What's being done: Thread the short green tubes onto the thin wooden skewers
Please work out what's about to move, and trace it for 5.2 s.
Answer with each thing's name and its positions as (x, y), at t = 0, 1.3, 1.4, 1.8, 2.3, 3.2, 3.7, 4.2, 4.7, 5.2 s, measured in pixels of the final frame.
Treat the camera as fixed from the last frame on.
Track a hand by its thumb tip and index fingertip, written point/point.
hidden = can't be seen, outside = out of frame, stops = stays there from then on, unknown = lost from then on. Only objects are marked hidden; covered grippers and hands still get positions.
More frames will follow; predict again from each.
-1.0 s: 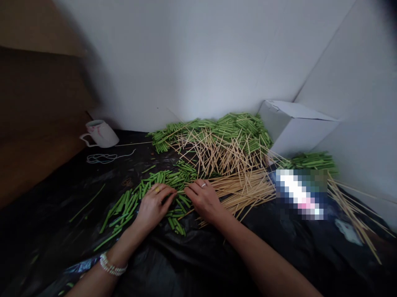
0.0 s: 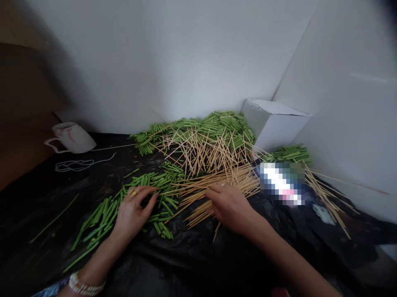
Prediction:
thin wooden skewer: hidden hidden hidden hidden hidden (161, 207) (173, 194) (177, 190) (172, 191) (173, 195)
left hand: (157, 194)/(157, 190) (156, 194)/(158, 190) (156, 194)/(158, 191) (153, 195)/(155, 191) (155, 195)/(156, 192) (150, 195)/(154, 192) (117, 190)/(120, 190) (145, 197)/(143, 200) (148, 197)/(147, 196) (148, 196)/(152, 192)
right hand: (215, 200)/(209, 203) (227, 198)/(225, 202) (226, 198)/(225, 203) (225, 197)/(225, 203) (222, 198)/(222, 201) (160, 212)/(158, 208) (177, 201)/(166, 195) (183, 197)/(175, 190) (181, 197)/(170, 189) (183, 201)/(167, 192)

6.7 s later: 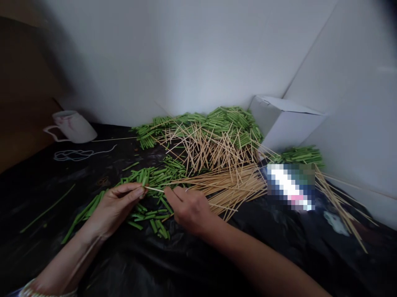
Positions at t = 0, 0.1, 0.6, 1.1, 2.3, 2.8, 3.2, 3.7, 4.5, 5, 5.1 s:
short green tube: (143, 186) (143, 186) (145, 187) (146, 187) (164, 190) stops
left hand: (144, 191)/(143, 187) (145, 191)/(144, 186) (146, 192)/(144, 188) (148, 190)/(146, 186) (118, 180)/(120, 185) (131, 189)/(121, 194) (124, 191)/(122, 190) (128, 185)/(131, 183) (140, 187)/(145, 180) (141, 189)/(148, 185) (140, 189)/(147, 184)

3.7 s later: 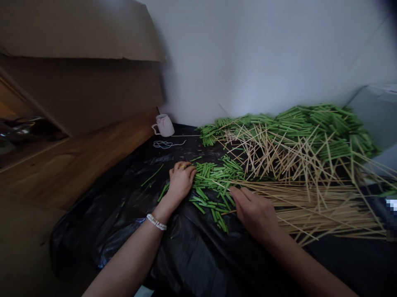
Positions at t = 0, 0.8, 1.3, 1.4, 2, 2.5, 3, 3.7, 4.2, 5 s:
thin wooden skewer: (234, 191) (237, 187) (237, 189) (237, 189) (236, 190) (235, 190) (235, 192) (236, 193) (239, 183) (239, 183)
short green tube: (225, 186) (228, 183) (227, 185) (227, 185) (227, 186) (225, 185) (224, 187) (221, 184) (227, 174) (226, 175)
short green tube: hidden (211, 171) (212, 174) (211, 174) (213, 176) (212, 176) (214, 179) (218, 181) (224, 173) (224, 173)
left hand: (196, 171)/(197, 170) (210, 175)/(212, 170) (212, 177)/(215, 175) (212, 176)/(215, 174) (214, 179)/(216, 178) (213, 179)/(212, 177) (215, 182)/(213, 181) (220, 185)/(218, 186) (194, 163)/(196, 164) (200, 173)/(201, 173)
right hand: (236, 196)/(230, 189) (242, 194)/(231, 183) (241, 195)/(231, 184) (241, 195)/(231, 184) (241, 196)/(231, 186) (237, 195)/(230, 185) (239, 198)/(229, 189) (238, 197)/(229, 189) (245, 191)/(235, 179) (244, 191)/(235, 180)

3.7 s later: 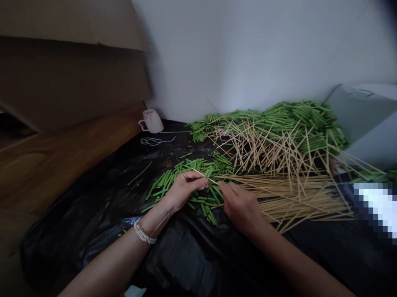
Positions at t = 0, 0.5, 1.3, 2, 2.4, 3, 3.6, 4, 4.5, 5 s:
thin wooden skewer: (224, 187) (227, 177) (227, 178) (224, 183) (224, 183) (223, 186) (222, 187) (221, 189) (223, 182) (230, 178)
short green tube: (209, 179) (215, 169) (215, 170) (210, 177) (210, 177) (209, 178) (208, 179) (207, 180) (210, 174) (217, 170)
short green tube: (207, 177) (213, 168) (212, 169) (208, 175) (207, 175) (207, 177) (205, 177) (204, 179) (207, 173) (214, 168)
short green tube: hidden hidden hidden (193, 167) (194, 166) (196, 170) (195, 171) (202, 177) (205, 171) (212, 168)
left hand: (208, 180)/(207, 181) (182, 159)/(185, 160) (189, 169)/(190, 170) (192, 169)/(193, 164) (193, 169)/(194, 165) (195, 173)/(195, 168) (194, 173)/(193, 171) (203, 181)/(201, 179) (194, 168)/(196, 171) (181, 166)/(182, 164)
right hand: (226, 191)/(217, 184) (233, 185)/(224, 174) (232, 185)/(224, 175) (229, 190)/(219, 180) (229, 191)/(219, 180) (228, 191)/(219, 182) (228, 193)/(218, 183) (225, 194)/(215, 185) (229, 189)/(219, 179) (233, 184)/(225, 175)

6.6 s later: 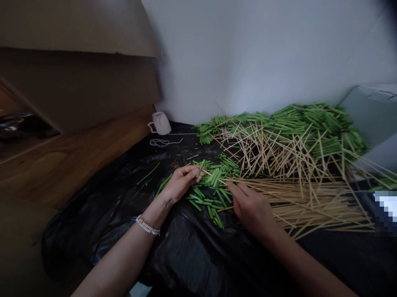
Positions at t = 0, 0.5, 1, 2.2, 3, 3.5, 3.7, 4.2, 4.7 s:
short green tube: (202, 167) (203, 169) (204, 172) (207, 177) stops
left hand: (200, 171)/(204, 169) (202, 172)/(205, 171) (204, 174)/(205, 172) (209, 179)/(208, 181) (191, 172)/(185, 172) (199, 169)/(198, 166) (201, 172)/(202, 169) stops

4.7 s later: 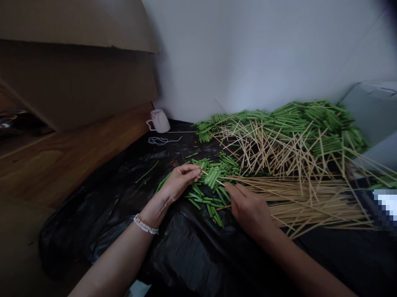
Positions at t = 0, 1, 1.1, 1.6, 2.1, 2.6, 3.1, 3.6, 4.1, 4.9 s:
thin wooden skewer: (230, 188) (235, 180) (235, 180) (234, 183) (231, 187) (230, 188) (230, 190) (230, 190) (229, 190) (234, 182)
short green tube: (215, 180) (223, 173) (223, 173) (221, 175) (216, 179) (216, 180) (216, 181) (215, 181) (215, 182) (221, 174)
short green tube: (213, 178) (220, 171) (220, 171) (218, 173) (214, 177) (214, 178) (213, 180) (213, 180) (212, 181) (219, 173)
short green tube: (211, 177) (218, 169) (218, 170) (216, 172) (212, 175) (211, 176) (211, 178) (211, 178) (210, 179) (216, 171)
short green tube: (208, 175) (216, 169) (216, 169) (214, 171) (209, 175) (209, 176) (209, 176) (208, 177) (208, 177) (215, 170)
short green tube: (201, 170) (214, 167) (214, 167) (212, 169) (208, 173) (207, 174) (207, 176) (207, 176) (206, 177) (212, 169)
short green tube: hidden hidden hidden (193, 173) (198, 170) (199, 171) (201, 174) (202, 174) (204, 176) (210, 168)
left hand: (201, 172)/(201, 170) (196, 171)/(196, 171) (195, 174)/(197, 173) (195, 175)/(196, 174) (198, 170)/(200, 168) (200, 171)/(202, 170) (203, 173)/(204, 173) (203, 174)/(203, 175) (205, 175)/(203, 180) (193, 170)/(192, 173)
right hand: (233, 193)/(224, 185) (240, 186)/(231, 177) (239, 187)/(231, 178) (238, 189)/(228, 179) (235, 192)/(226, 184) (235, 193)/(225, 186) (235, 195)/(225, 187) (233, 195)/(224, 187) (233, 195)/(223, 187) (238, 188)/(230, 178)

